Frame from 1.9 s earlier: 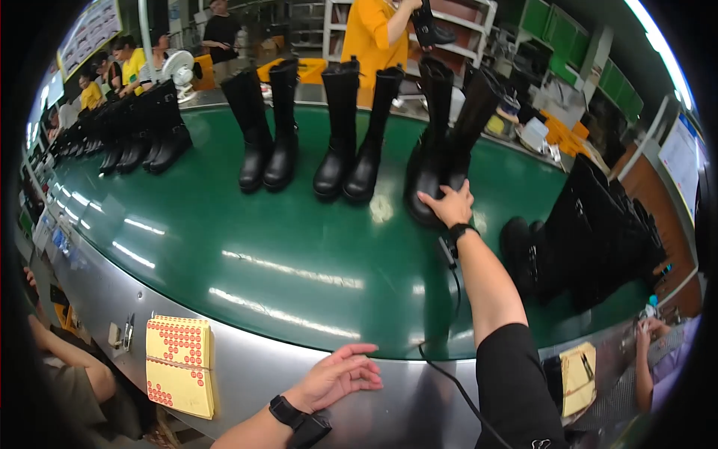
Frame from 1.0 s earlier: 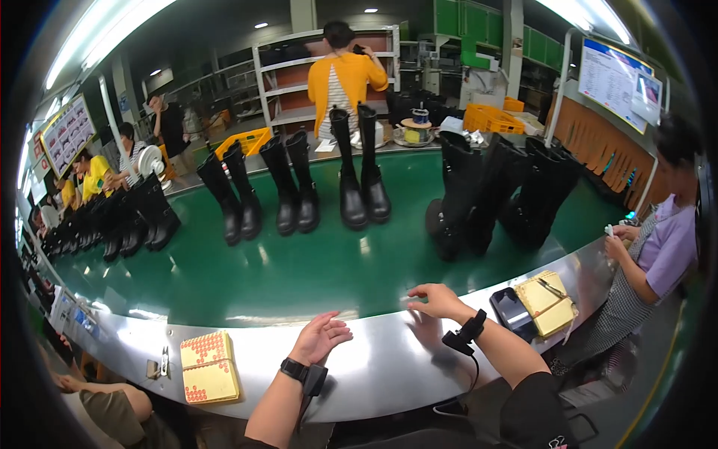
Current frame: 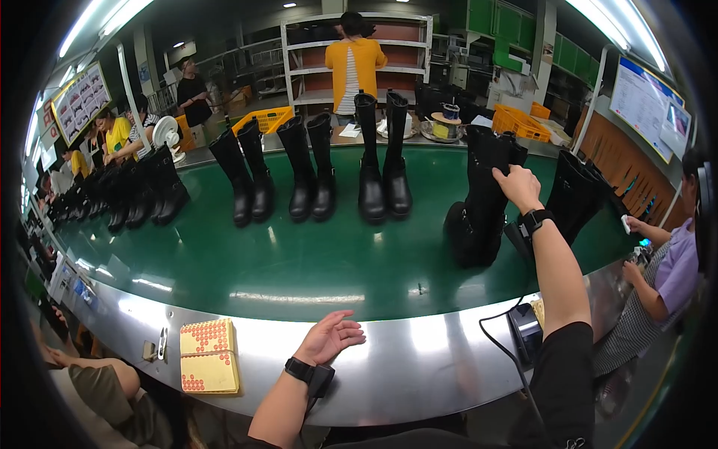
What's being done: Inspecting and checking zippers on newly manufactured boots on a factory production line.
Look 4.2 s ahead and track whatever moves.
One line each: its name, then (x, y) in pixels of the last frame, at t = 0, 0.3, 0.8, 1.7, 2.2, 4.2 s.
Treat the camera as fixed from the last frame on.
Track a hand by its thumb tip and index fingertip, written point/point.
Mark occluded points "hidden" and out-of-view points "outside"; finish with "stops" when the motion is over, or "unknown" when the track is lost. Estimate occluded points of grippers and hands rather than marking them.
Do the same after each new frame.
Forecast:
tall black boot: (396, 161) (396, 161) (396, 161) (396, 161) (386, 159) (380, 163)
pair of black buckled boots: (485, 200) (454, 189) (264, 203) (104, 285) stops
left hand: (339, 315)/(352, 313) (345, 316)/(355, 315) (324, 310)/(325, 303) (280, 307)/(274, 296) (288, 311)/(287, 307) (291, 310)/(290, 306)
right hand: (496, 168)/(509, 170) (472, 126)/(491, 133) (266, 161)/(293, 162) (412, 206)/(415, 211) (388, 204)/(404, 209) (384, 235)/(390, 224)

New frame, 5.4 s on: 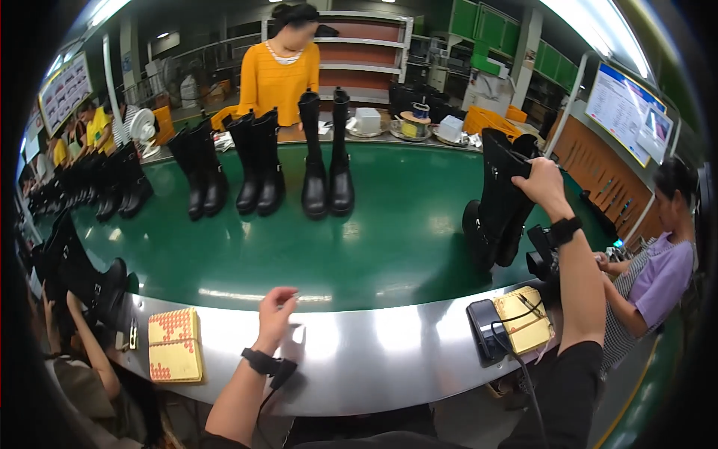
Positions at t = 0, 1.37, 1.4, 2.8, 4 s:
black quilted boot, left foot: (494, 202) (286, 281) (285, 280) (293, 360) (290, 290)
black quilted boot, right foot: (518, 208) (488, 285) (489, 283) (505, 277) (505, 277)
left hand: (294, 301)/(295, 291) (313, 334)/(307, 319) (315, 335)/(307, 319) outside (250, 342)/(236, 349)
right hand: (517, 179)/(531, 170) (470, 323)/(471, 318) (469, 325)/(472, 319) (364, 322)/(352, 315) (360, 280)/(366, 242)

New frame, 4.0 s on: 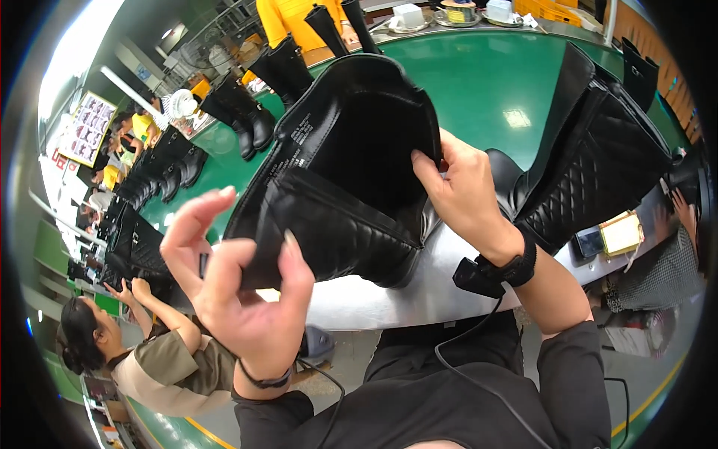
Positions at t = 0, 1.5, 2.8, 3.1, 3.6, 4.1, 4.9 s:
black quilted boot, left foot: (342, 185) (355, 186) (366, 187) (361, 189) (338, 192) stops
black quilted boot, right foot: (583, 163) (583, 163) (583, 163) (583, 163) (571, 170) (568, 165) (573, 160)
left hand: (282, 244)/(259, 253) (411, 272)/(400, 254) (415, 274)/(403, 253) (409, 267)/(392, 251) (458, 278)/(448, 255) (508, 176)/(508, 183) (510, 252)/(503, 251)
right hand: (418, 160)/(414, 114) (427, 169)/(413, 98) (419, 161)/(428, 199) (496, 203)/(510, 163) (615, 219)/(643, 211) (637, 161)/(674, 143) (535, 265)/(546, 223)

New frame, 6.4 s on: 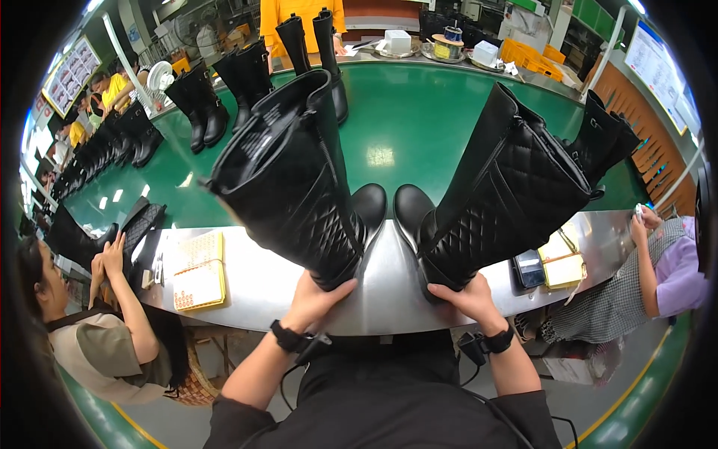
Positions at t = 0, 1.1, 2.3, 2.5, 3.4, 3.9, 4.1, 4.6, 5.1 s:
black quilted boot, left foot: (303, 191) (293, 233) (431, 229) (400, 145) (341, 121) stops
black quilted boot, right foot: (494, 196) (471, 236) (509, 203) (467, 135) (415, 115) (414, 114) (417, 113) (423, 113) (428, 109)
left hand: (355, 286)/(339, 260) (384, 231)/(375, 217) (334, 201)/(366, 198) (325, 200)/(356, 193) (317, 196)/(341, 186) (317, 196)/(340, 187) (318, 197)/(338, 188) (319, 199)/(327, 187) (321, 199)/(323, 184)
right hand: (432, 290)/(442, 265) (404, 238)/(417, 200) (438, 206)/(413, 203) (434, 202)/(405, 200) (440, 194)/(425, 188) (444, 193)/(427, 188) (446, 192)/(428, 187) (445, 194)/(431, 188) (444, 197)/(435, 186)

